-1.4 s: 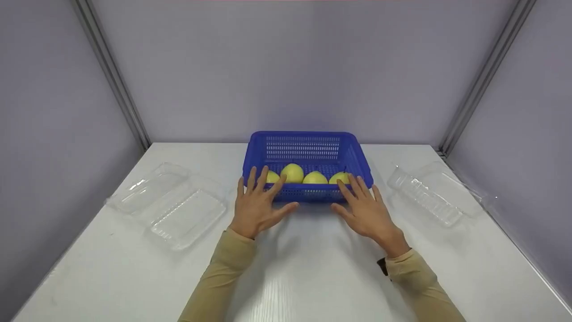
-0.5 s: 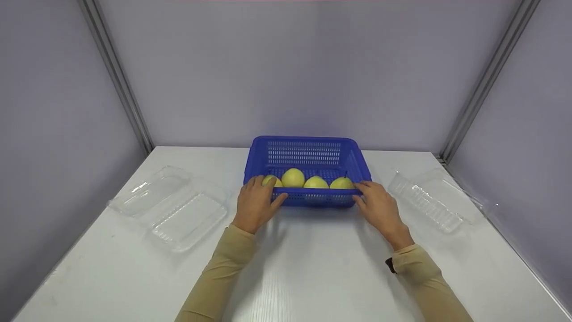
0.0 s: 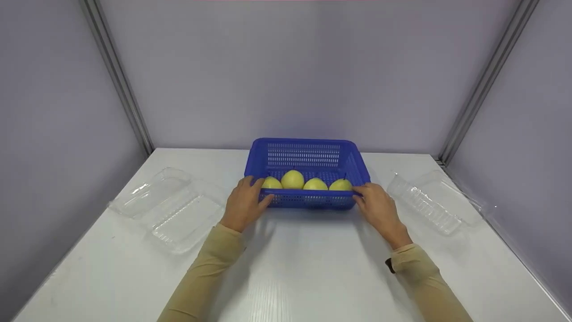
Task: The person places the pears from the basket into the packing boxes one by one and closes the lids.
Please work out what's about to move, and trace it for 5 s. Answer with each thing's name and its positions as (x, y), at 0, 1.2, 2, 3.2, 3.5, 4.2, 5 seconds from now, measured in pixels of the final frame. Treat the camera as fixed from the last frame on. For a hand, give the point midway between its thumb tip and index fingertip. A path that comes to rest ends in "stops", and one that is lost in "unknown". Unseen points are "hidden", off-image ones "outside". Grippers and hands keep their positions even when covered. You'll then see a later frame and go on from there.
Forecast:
clear plastic clamshell box: (169, 209) (169, 209) (171, 209) (186, 222) (198, 227) (222, 238) (250, 248)
left hand: (266, 188) (223, 191) (176, 192) (180, 213) (190, 219) (216, 226) (250, 231)

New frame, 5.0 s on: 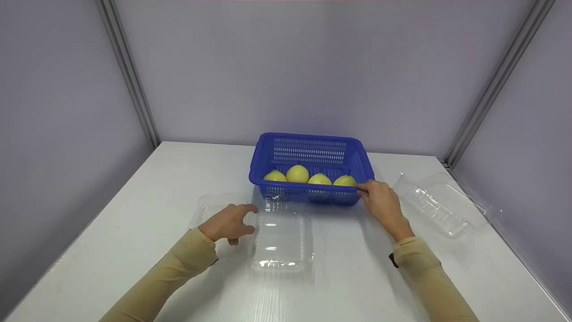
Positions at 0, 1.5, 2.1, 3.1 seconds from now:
clear plastic clamshell box: (254, 236) (276, 240) stops
yellow pear: (345, 184) (341, 182) (345, 175) (320, 190)
left hand: (254, 221) (276, 231) stops
right hand: (356, 188) (339, 176) (340, 167) (316, 182)

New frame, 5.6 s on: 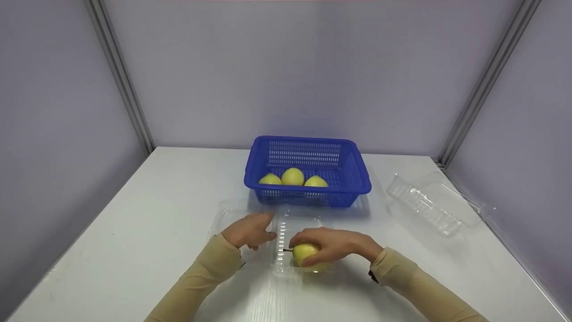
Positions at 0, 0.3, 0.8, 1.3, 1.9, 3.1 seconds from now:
left hand: (273, 223) (273, 224) (275, 220) (275, 224) (275, 234) (276, 235)
right hand: (294, 256) (292, 248) (293, 236) (300, 211) (313, 179) (310, 181)

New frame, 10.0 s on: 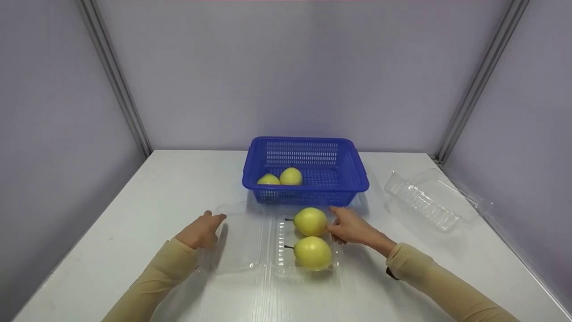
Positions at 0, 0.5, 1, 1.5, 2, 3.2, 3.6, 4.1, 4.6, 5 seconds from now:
clear plastic clamshell box: (273, 242) (272, 240) (271, 237) (278, 231) (293, 233) (302, 239) (302, 240) (299, 239) (299, 237) (299, 232)
yellow pear: (313, 253) (313, 253) (313, 253) (313, 253) (313, 253) (313, 253) (314, 259) (298, 260) (286, 257) (281, 246)
yellow pear: (310, 222) (310, 222) (310, 222) (310, 222) (310, 222) (310, 222) (309, 225) (311, 231) (315, 236) (318, 239)
left hand: (217, 230) (211, 210) (213, 199) (230, 188) (271, 196) (319, 265) (318, 270) (307, 259) (284, 252) (271, 235)
right hand: (323, 215) (323, 215) (322, 215) (324, 218) (322, 220) (324, 205) (323, 204) (330, 214) (335, 225) (337, 234)

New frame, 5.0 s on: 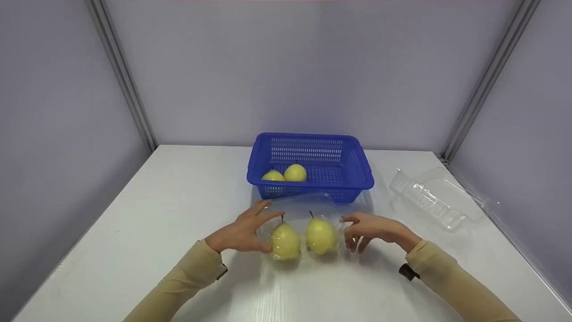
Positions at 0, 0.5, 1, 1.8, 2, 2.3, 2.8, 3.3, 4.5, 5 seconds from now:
clear plastic clamshell box: (303, 228) (305, 225) (308, 225) (306, 224) (302, 225) (290, 227) (270, 224) (252, 220) (218, 207) (211, 202)
yellow pear: (285, 241) (286, 232) (288, 231) (284, 230) (279, 229) (268, 229) (248, 226) (230, 220) (197, 208) (191, 204)
yellow pear: (322, 235) (323, 234) (326, 234) (323, 234) (316, 237) (304, 240) (282, 237) (261, 234) (226, 219) (221, 214)
clear plastic clamshell box: (442, 199) (442, 199) (442, 199) (442, 199) (442, 199) (442, 199) (442, 199) (442, 199) (431, 206) (426, 210)
left hand: (275, 231) (266, 218) (269, 229) (267, 228) (260, 226) (249, 225) (227, 222) (208, 217) (176, 207) (170, 202)
right hand: (341, 232) (344, 231) (347, 230) (345, 233) (348, 227) (361, 210) (406, 176) (434, 175) (440, 204) (438, 207)

